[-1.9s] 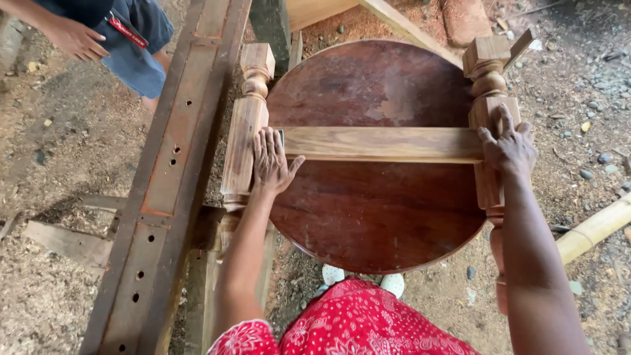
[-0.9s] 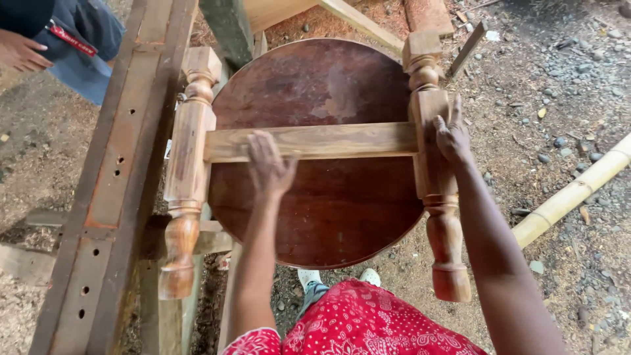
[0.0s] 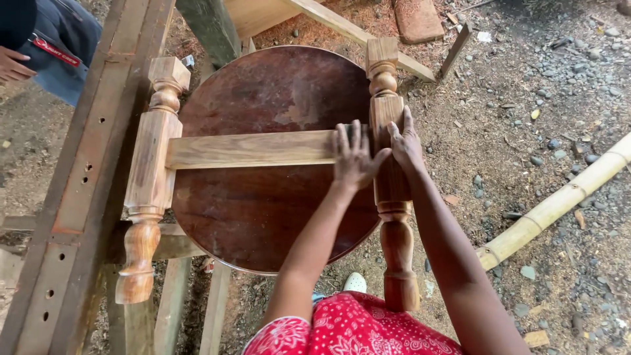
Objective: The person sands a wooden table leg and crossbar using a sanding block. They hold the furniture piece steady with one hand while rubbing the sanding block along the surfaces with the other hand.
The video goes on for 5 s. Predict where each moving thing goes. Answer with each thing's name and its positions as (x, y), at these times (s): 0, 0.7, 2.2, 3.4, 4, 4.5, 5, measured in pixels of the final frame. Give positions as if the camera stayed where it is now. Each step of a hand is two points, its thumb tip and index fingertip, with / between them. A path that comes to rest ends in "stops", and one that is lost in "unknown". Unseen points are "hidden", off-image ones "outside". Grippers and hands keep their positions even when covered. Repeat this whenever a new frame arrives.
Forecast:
small dark sanding block: (352, 135) (356, 132) (331, 152) (313, 155) (287, 155) (336, 151) (350, 148)
left hand: (387, 149)/(360, 124) (396, 147)/(369, 128) (366, 167)/(339, 140) (305, 168)/(320, 166) (281, 169)/(297, 164) (327, 164)/(343, 160) (344, 163)/(360, 157)

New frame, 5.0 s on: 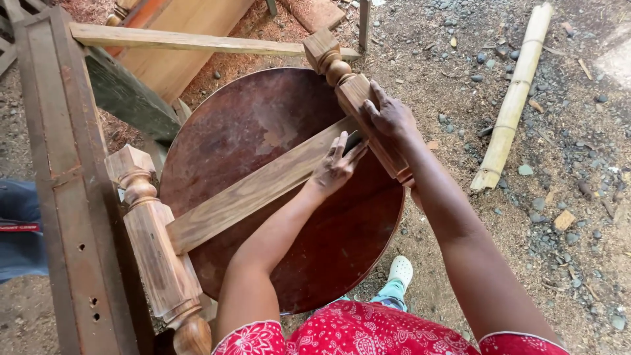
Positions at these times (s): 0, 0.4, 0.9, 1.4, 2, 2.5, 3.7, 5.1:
small dark sanding block: (351, 143) (312, 164) (330, 154) (348, 141) (346, 142) (345, 137) (348, 129) hidden
left hand: (352, 160)/(365, 146) (313, 179)/(322, 163) (330, 170)/(344, 157) (352, 157)/(363, 141) (349, 159)/(363, 143) (346, 152)/(362, 142) (348, 144)/(363, 136) (234, 179)/(235, 184)

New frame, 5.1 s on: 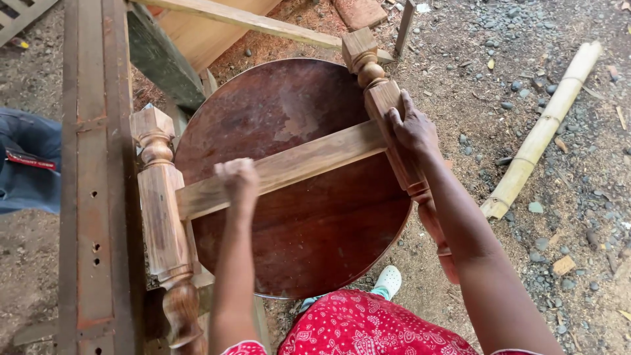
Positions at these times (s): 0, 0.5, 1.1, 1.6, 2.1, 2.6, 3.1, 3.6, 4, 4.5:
small dark sanding block: hidden hidden hidden (297, 170) (204, 209) (199, 205) (198, 198) (199, 200) (195, 200) (215, 201)
left hand: (250, 161)/(250, 165) (361, 119)/(360, 125) (218, 174)/(217, 170) (307, 175)/(299, 162) (222, 206)/(213, 194) (206, 210)/(198, 198) (203, 206)/(197, 192) (205, 209)/(198, 192) (214, 197)/(202, 190) (237, 202)/(217, 195)
right hand: (391, 110)/(406, 88) (394, 109)/(409, 87) (396, 110)/(411, 89) (394, 109)/(408, 88) (382, 132)/(411, 85) (386, 133)/(411, 86) stops

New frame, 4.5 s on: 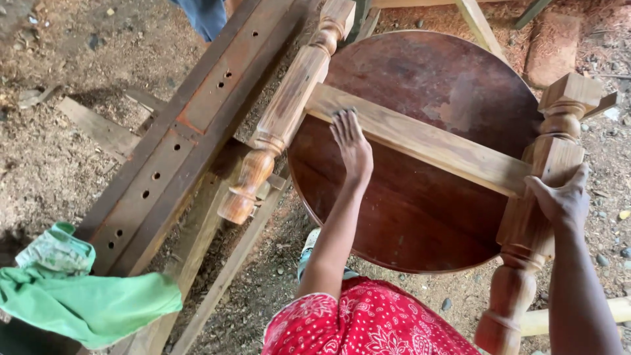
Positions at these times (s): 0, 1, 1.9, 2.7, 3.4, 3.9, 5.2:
small dark sanding block: (343, 115) (346, 120) (318, 118) (344, 124) (533, 203) (536, 195) (548, 165)
left hand: (356, 131)/(349, 112) (365, 117)/(330, 116) (332, 115)/(309, 112) (357, 121)/(335, 115) (517, 216)/(528, 192) (533, 217)/(541, 191) (548, 178)/(551, 153)
right hand: (526, 184)/(590, 164) (519, 181)/(586, 161) (519, 183)/(581, 164) (527, 173)/(574, 164) (560, 190)/(560, 181) (564, 190)/(556, 189) (558, 190)/(554, 189)

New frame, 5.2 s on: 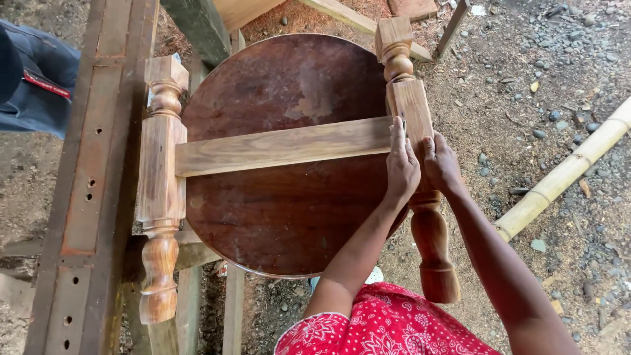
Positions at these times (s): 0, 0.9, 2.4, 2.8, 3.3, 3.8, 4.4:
small dark sanding block: (400, 126) (406, 97) (390, 87) (394, 105) hidden hidden hidden
left hand: (407, 138)/(397, 115) (416, 103)/(404, 80) (403, 97)/(390, 74) (411, 118)/(400, 94) (410, 99)/(395, 78) (407, 78)/(392, 57) (413, 108)/(399, 86)

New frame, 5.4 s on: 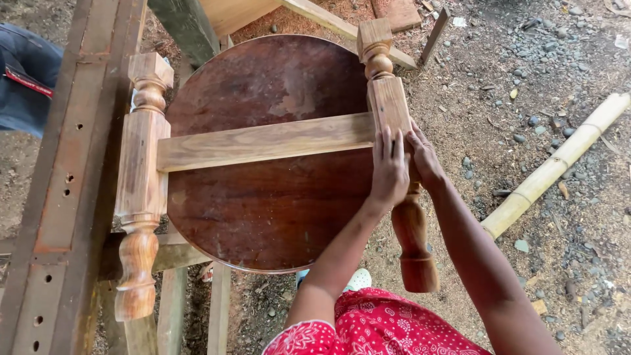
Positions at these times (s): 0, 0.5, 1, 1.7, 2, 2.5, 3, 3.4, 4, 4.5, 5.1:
left hand: (408, 154)/(397, 131) (410, 183)/(399, 157) (405, 119)/(390, 96) (406, 133)/(392, 111) (412, 184)/(400, 155) (397, 82)/(383, 60) (411, 175)/(399, 148) (406, 147)/(394, 124) (383, 81)/(370, 64) (399, 151)/(378, 124) (368, 122)/(350, 103)

